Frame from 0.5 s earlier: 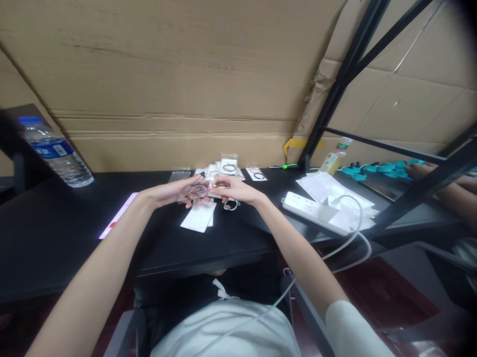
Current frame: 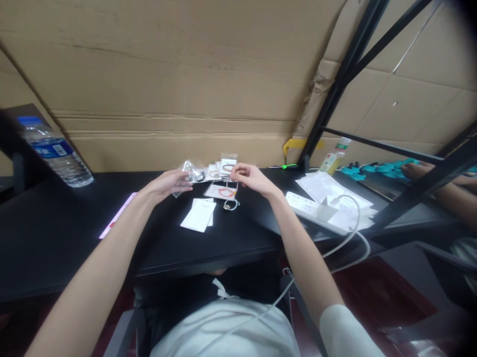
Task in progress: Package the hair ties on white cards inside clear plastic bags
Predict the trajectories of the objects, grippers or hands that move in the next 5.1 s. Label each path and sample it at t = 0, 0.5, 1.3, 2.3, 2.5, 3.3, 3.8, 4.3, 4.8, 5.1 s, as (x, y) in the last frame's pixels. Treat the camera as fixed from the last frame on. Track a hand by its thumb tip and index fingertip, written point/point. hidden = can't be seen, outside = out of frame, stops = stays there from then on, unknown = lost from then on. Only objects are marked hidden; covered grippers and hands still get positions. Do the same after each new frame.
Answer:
clear plastic bag: (189, 175) (172, 171) (181, 179) stops
hair tie with orange bead: (233, 185) (236, 211) stops
clear plastic bag: (220, 191) (220, 191) (220, 191) (214, 190) (220, 190) (210, 182) (203, 187) (210, 191) (209, 183) (208, 183)
white card: (221, 191) (221, 191) (221, 191) (214, 190) (221, 190) (211, 183) (204, 189) (212, 194) (210, 186) (207, 186)
red hair tie: (226, 192) (226, 192) hidden hidden (226, 191) (217, 184) (207, 196) (212, 200) (207, 192) (203, 193)
left hand: (192, 174)/(193, 176) (178, 179)/(168, 169) (185, 179)/(180, 175) (200, 201)/(197, 201) (200, 199)/(197, 200) (194, 181)/(192, 173) (197, 166)/(193, 161) (205, 173)/(206, 165) (217, 189)/(221, 188) (211, 178)/(220, 186)
right hand: (229, 177)/(231, 178) (226, 199)/(224, 197) (207, 210)/(210, 203) (217, 196)/(217, 193) (230, 186)/(232, 184) (222, 181)/(227, 175) (210, 186)/(205, 172) (219, 172)/(216, 172) (221, 170)/(218, 169) (222, 169)/(220, 172)

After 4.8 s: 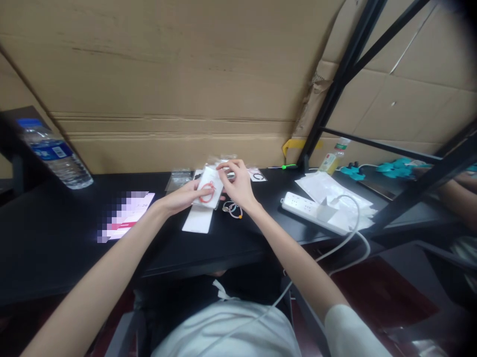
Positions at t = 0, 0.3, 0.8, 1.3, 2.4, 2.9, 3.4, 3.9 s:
clear plastic bag: (209, 184) (208, 185) (202, 192) (203, 172) (186, 178) (192, 158) (178, 172) (180, 180)
white card: (209, 187) (207, 187) (202, 193) (207, 174) (226, 179) (223, 184) (198, 214) (199, 216)
red hair tie: (206, 193) (203, 194) (198, 201) (199, 170) (233, 202) stops
left hand: (217, 190)/(221, 189) (211, 179)/(220, 187) (208, 180)/(215, 191) (178, 151)/(207, 165) (191, 165)/(179, 155) (163, 145)/(175, 158) (176, 175)/(171, 171) (187, 188)/(175, 180)
right hand: (221, 171)/(218, 170) (222, 170)/(220, 173) (220, 180)/(217, 181) (219, 186)/(220, 190) (237, 183)/(239, 185) (238, 179)/(233, 185) (208, 196)/(203, 198) (210, 196)/(207, 194)

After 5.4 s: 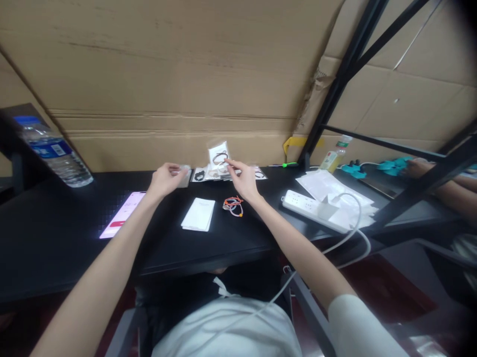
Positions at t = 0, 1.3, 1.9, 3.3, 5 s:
clear plastic bag: (218, 155) (196, 181) (206, 172) (193, 172) hidden
white card: (219, 157) (196, 181) (206, 172) (195, 174) (202, 205)
dark brown hair tie: (220, 159) (190, 181) (202, 171) (190, 171) hidden
left hand: (189, 172)/(181, 170) (197, 163)/(193, 163) (206, 187)/(206, 154) (184, 151)/(192, 158) unknown
right hand: (229, 167)/(224, 161) (211, 180)/(215, 180) (218, 176)/(223, 178) (208, 183)/(204, 173) (211, 197)/(205, 195)

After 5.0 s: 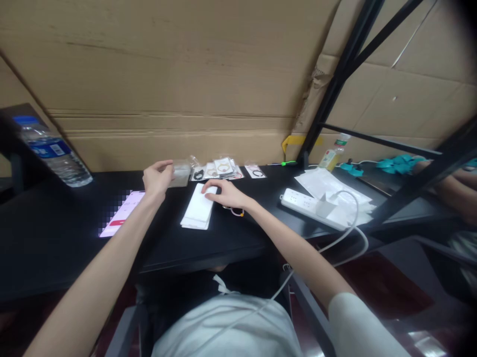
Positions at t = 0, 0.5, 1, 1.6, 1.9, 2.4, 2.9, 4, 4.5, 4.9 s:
clear plastic bag: (223, 166) (223, 166) (223, 166) (221, 164) (219, 161) (214, 159) (203, 167) (199, 177) (200, 179) (206, 174)
white card: (223, 167) (223, 167) (223, 167) (221, 165) (219, 162) (214, 160) (203, 168) (200, 177) (201, 179) (207, 174)
beige hair tie: (223, 169) (223, 169) (223, 169) (219, 166) (217, 164) (213, 162) (201, 173) (195, 178) (196, 180) (200, 174)
right hand: (209, 195)/(204, 193) (229, 177)/(224, 168) (232, 176)/(229, 172) (230, 167)/(225, 165) (227, 167)/(223, 165) (220, 173)/(216, 172) (207, 187)/(205, 184) (216, 176)/(219, 175) (217, 176)/(217, 174) (220, 173)/(222, 173)

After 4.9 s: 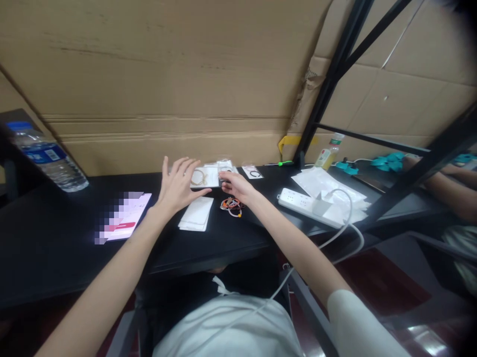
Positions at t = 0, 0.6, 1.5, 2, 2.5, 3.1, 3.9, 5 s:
clear plastic bag: (203, 177) (199, 179) (200, 182) (200, 183) (200, 183) (199, 184) (195, 181) (176, 178)
white card: (204, 177) (201, 179) (201, 182) (201, 183) (201, 183) (203, 184) (222, 180) (200, 207)
beige hair tie: (198, 177) (193, 180) (193, 183) (193, 184) (193, 184) (195, 185) (220, 183) (239, 199)
left hand: (210, 190)/(204, 162) (208, 191)/(202, 172) (210, 196)/(205, 175) (209, 196)/(204, 174) (209, 195)/(205, 174) (210, 197)/(206, 175) (203, 194)/(196, 173) (169, 184)/(170, 177)
right hand: (217, 175)/(219, 175) (214, 174)/(212, 179) (210, 181)/(208, 182) (209, 184)/(206, 183) (209, 185)/(203, 182) (210, 184)/(208, 183) (225, 177)/(228, 181) (203, 201)/(197, 199)

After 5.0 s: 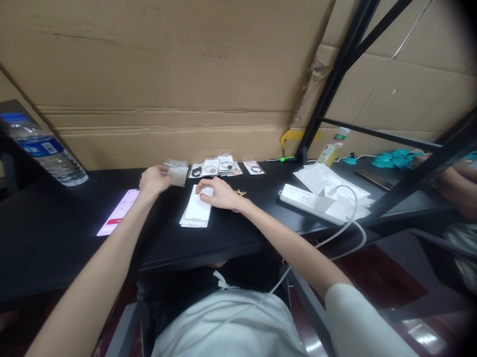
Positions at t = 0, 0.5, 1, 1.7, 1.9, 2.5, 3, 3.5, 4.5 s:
clear plastic bag: (226, 163) (226, 163) (227, 162) (215, 164) (214, 166) (215, 169) (208, 163) (203, 179) (182, 167)
white card: (226, 164) (226, 164) (227, 163) (215, 164) (214, 166) (215, 170) (208, 164) (204, 179) (219, 161)
gray hair tie with black bead: (227, 166) hidden hidden hidden hidden (217, 166) (208, 160) (213, 181) (220, 194)
left hand: (169, 179)/(169, 171) (173, 181)/(172, 174) (177, 175)/(174, 170) (199, 171)/(198, 179) (200, 173)/(200, 183) (206, 180)/(204, 185) (207, 172)/(204, 175) (205, 179)/(206, 179) (183, 169)/(171, 159)
right hand: (203, 196)/(197, 194) (223, 175)/(219, 164) (234, 170)/(230, 166) (226, 166)/(221, 164) (222, 174)/(217, 171) (222, 176)/(230, 171) (217, 176)/(225, 169) (221, 168)/(218, 164) (234, 160)/(237, 159)

